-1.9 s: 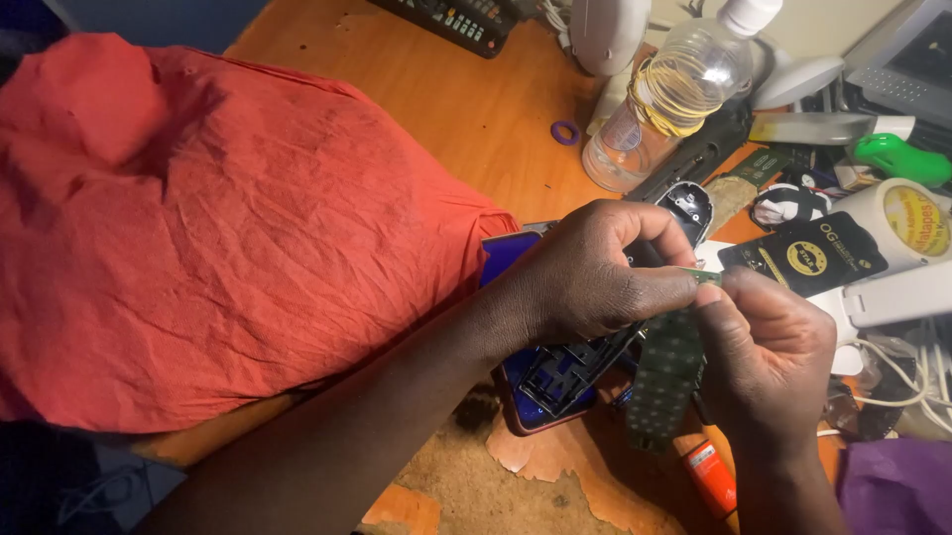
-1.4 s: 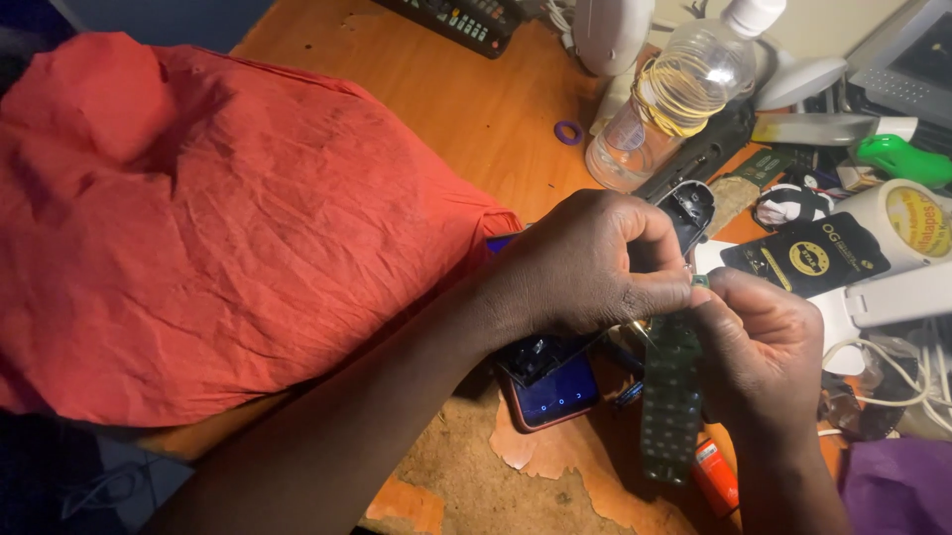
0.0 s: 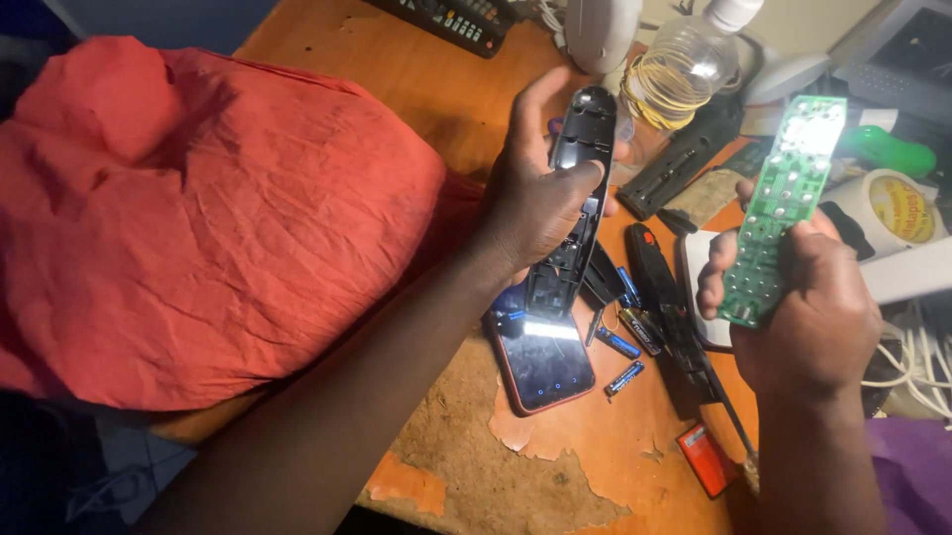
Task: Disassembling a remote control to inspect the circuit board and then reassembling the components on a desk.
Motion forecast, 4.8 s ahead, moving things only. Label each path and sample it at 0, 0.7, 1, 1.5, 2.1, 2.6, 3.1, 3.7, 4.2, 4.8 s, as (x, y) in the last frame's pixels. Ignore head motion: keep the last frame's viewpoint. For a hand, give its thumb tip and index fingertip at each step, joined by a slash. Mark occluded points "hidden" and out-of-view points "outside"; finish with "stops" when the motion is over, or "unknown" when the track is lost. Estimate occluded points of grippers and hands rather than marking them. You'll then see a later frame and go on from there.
green circuit board: (782, 211) (660, 237) (628, 239) (613, 261) (606, 265) hidden hidden hidden hidden hidden
black remote back casing: (574, 201) (602, 241) (602, 244) (589, 242) (577, 219) (686, 205) (754, 179) (775, 183) (704, 173) (733, 174)
black battery cover: (599, 276) (599, 276) (599, 276) (599, 276) (599, 276) (599, 276) (615, 273) (693, 260) (692, 267) (707, 266)
left hand: (597, 170)/(569, 75) (601, 142)/(640, 182) (575, 125)/(635, 175) (620, 167)/(615, 210) (568, 116)/(580, 147) (628, 154)/(631, 135) (589, 259)/(603, 261) (662, 276)/(680, 247) (685, 222)/(695, 186) (705, 238)/(692, 202)
right hand: (800, 225)/(743, 196) (659, 258)/(659, 217) (626, 277)/(640, 240) (642, 267)/(627, 247) (597, 325)/(592, 234) (678, 285)/(678, 227) (707, 271)/(725, 215) (823, 213)/(732, 227) (750, 230)/(678, 227) (767, 236)/(712, 195)

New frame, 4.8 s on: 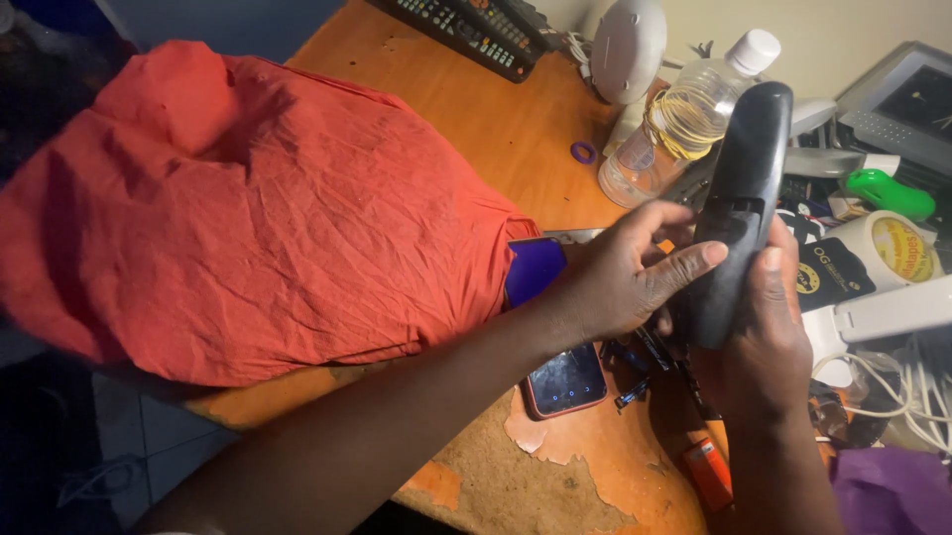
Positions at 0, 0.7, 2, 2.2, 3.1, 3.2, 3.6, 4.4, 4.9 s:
green circuit board: hidden hidden hidden (647, 226) (602, 221) (598, 221) (628, 243) (651, 292) (660, 272)
black remote back casing: (742, 196) (662, 217) (608, 221) (625, 234) (581, 212) (591, 216) (607, 242) (635, 270) (625, 249)
black remote keypad panel: hidden hidden hidden hidden (674, 318) (673, 319) (749, 327) (699, 272) (701, 314)
black battery cover: (717, 275) (672, 284) (622, 284) (639, 291) hidden hidden hidden hidden hidden
left hand: (715, 252)/(702, 221) (671, 189)/(667, 169) (636, 155)/(618, 166) (649, 192)/(655, 202) (618, 151)/(611, 164) (634, 159)/(625, 173) (632, 190)/(666, 191) (666, 176)/(692, 205) (692, 213)/(673, 218)
right hand: (772, 251)/(722, 215) (639, 319)/(695, 207) (592, 320)/(660, 216) (597, 320)/(641, 220) (659, 370)/(680, 339) (669, 364)/(686, 326) (773, 359)/(790, 306) (710, 302)/(735, 229) (646, 313)/(668, 302)

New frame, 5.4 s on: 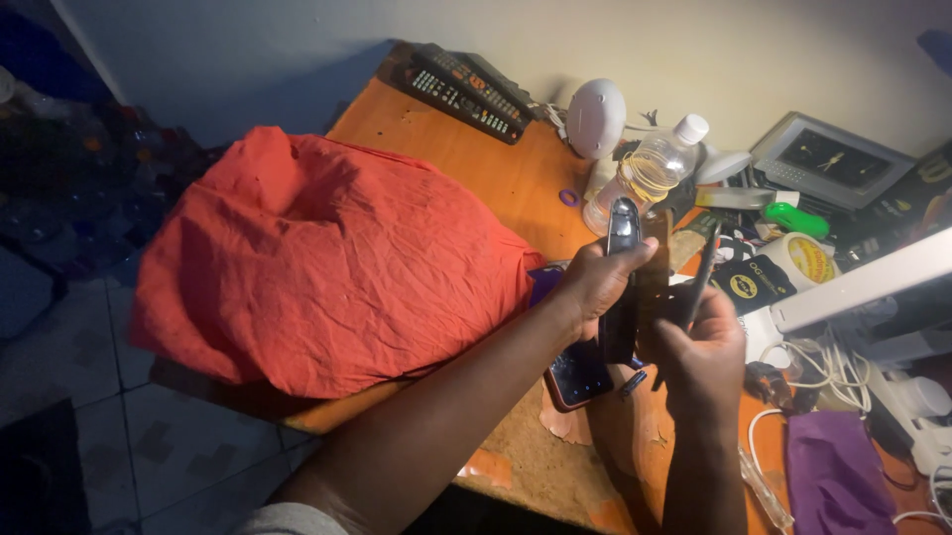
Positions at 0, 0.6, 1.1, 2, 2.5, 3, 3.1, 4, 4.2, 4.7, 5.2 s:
black remote back casing: (622, 276) (630, 295) (627, 307) (610, 308) (600, 294) (602, 288) (601, 287) (562, 244) (571, 254) (613, 272) (606, 263)
black remote keypad panel: (692, 300) (677, 279) (656, 270) (634, 276) (615, 279) (617, 278) (616, 277) (573, 229) (581, 237) (620, 277) (613, 267)
left hand: (663, 242)/(647, 250) (664, 217)/(682, 247) (642, 213)/(647, 221) (670, 239)/(656, 248) (630, 221)/(627, 224) (633, 224)/(629, 231) (632, 224)/(630, 229) (587, 189)/(577, 176) (601, 191)/(593, 185) (664, 279)/(655, 259) (658, 270)/(642, 254)
right hand: (649, 328)/(671, 301) (635, 297)/(677, 256) (636, 284)/(674, 250) (608, 304)/(643, 264) (670, 214)/(668, 206) (655, 198)/(653, 201) (657, 202)/(656, 205) (614, 279)/(637, 301) (604, 306)/(608, 295) (663, 268)/(675, 265) (737, 276)/(734, 258)

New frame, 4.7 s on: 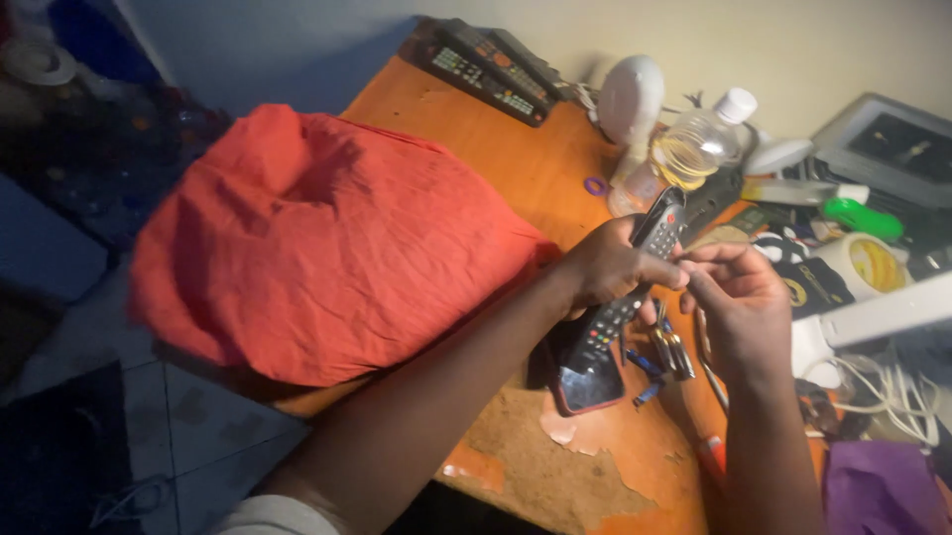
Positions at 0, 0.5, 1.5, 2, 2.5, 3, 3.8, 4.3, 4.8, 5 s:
black remote back casing: (625, 267) (617, 257) (619, 224) (648, 273) (660, 286) (667, 289) (669, 263) (666, 261) (675, 280) (678, 287)
black remote keypad panel: (632, 273) (625, 261) (637, 241) (644, 285) (660, 300) (667, 307) hidden hidden (609, 200) (627, 177)
black battery cover: hidden hidden hidden (684, 292) (711, 295) (731, 296) (718, 255) hidden hidden hidden
yellow rubber band: (684, 267) (708, 267) (661, 291) (681, 289) (741, 299) (732, 295) (741, 275) (704, 267) (659, 258) (668, 250)
left hand: (681, 278)/(675, 255) (675, 267)/(659, 249) (658, 195)/(660, 194) (625, 285)/(670, 243) (632, 311)/(640, 285) (645, 320)/(668, 289) (679, 295)/(668, 272) (648, 293)/(641, 283) (664, 202)/(655, 204) (670, 197)/(656, 203)
right hand: (684, 266)/(698, 263) (768, 279)/(767, 257) (624, 302)/(624, 262) (648, 312)/(665, 264) (705, 320)/(703, 272) (698, 311)/(699, 285) (800, 266)/(795, 287) (703, 363)/(662, 289) (717, 337)/(711, 367) (850, 357)/(783, 298)

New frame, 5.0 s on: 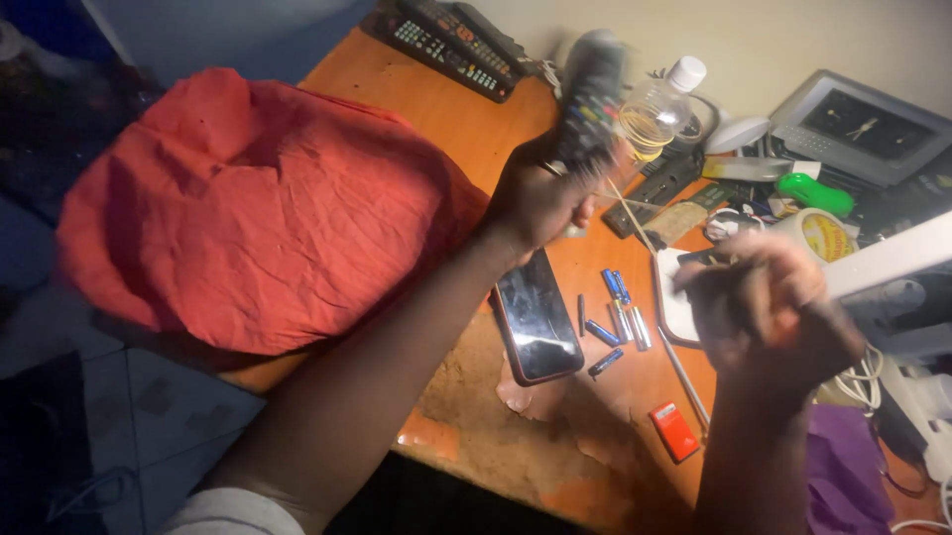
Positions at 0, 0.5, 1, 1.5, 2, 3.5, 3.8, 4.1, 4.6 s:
black remote back casing: (641, 254) (650, 273) (636, 235) (616, 181) (646, 256) (626, 245) (630, 250) (683, 231) (666, 238)
black remote keypad panel: (583, 134) (595, 163) (606, 189) hidden hidden hidden hidden hidden hidden
black battery cover: hidden (702, 278) (701, 270) (700, 262) (699, 254) (683, 237) (685, 242) (745, 233) (712, 236)
yellow rubber band: (622, 205) (714, 278) (614, 207) (655, 218) (658, 256) (636, 243) (639, 247) (707, 230) (678, 236)
left hand: (623, 151)/(613, 162) (626, 299)/(640, 269) (632, 253)/(622, 221) (656, 206)/(636, 201) (632, 279)/(653, 237) (613, 274)/(641, 223) (611, 278)/(638, 232) (642, 256)/(639, 224) (648, 235)/(632, 236)
right hand: (790, 302)/(729, 248) (752, 295)/(712, 242) (647, 269)/(656, 291) (775, 247)/(736, 229) (744, 265)/(713, 226) (674, 234)/(693, 203) (670, 236)/(691, 213) (755, 223)/(775, 197) (716, 227)/(720, 212)

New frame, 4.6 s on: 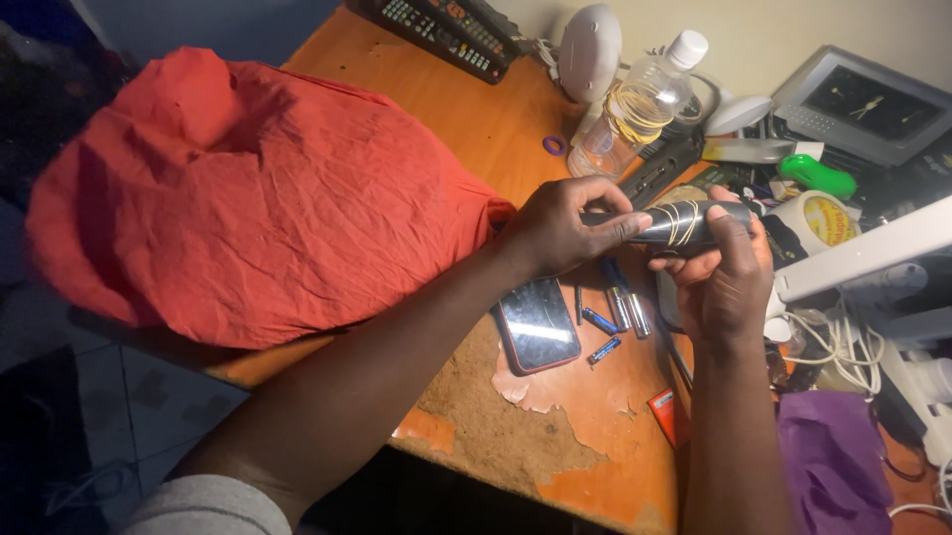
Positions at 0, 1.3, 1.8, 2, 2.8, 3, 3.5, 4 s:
black remote keypad panel: hidden (556, 121) (505, 109) (503, 88) (488, 85) stops
yellow rubber band: (677, 223) (589, 124) (539, 121) (534, 109) (500, 89) stops
grey remote control: hidden hidden hidden hidden (478, 273) (478, 273) (511, 243) (546, 211)
left hand: (645, 222)/(629, 223) (535, 75)/(492, 130) (498, 87)/(489, 112) (472, 56)/(472, 60) (433, 238)/(459, 217) (402, 246)/(441, 239) (495, 262)/(490, 248) (547, 201)/(534, 194)
right hand: (715, 212)/(718, 196) (771, 199)/(727, 200) (714, 206)/(694, 206) (692, 209)/(682, 209) (536, 278)/(541, 249) (507, 302)/(508, 273) (544, 276)/(548, 250) (552, 277)/(551, 236)

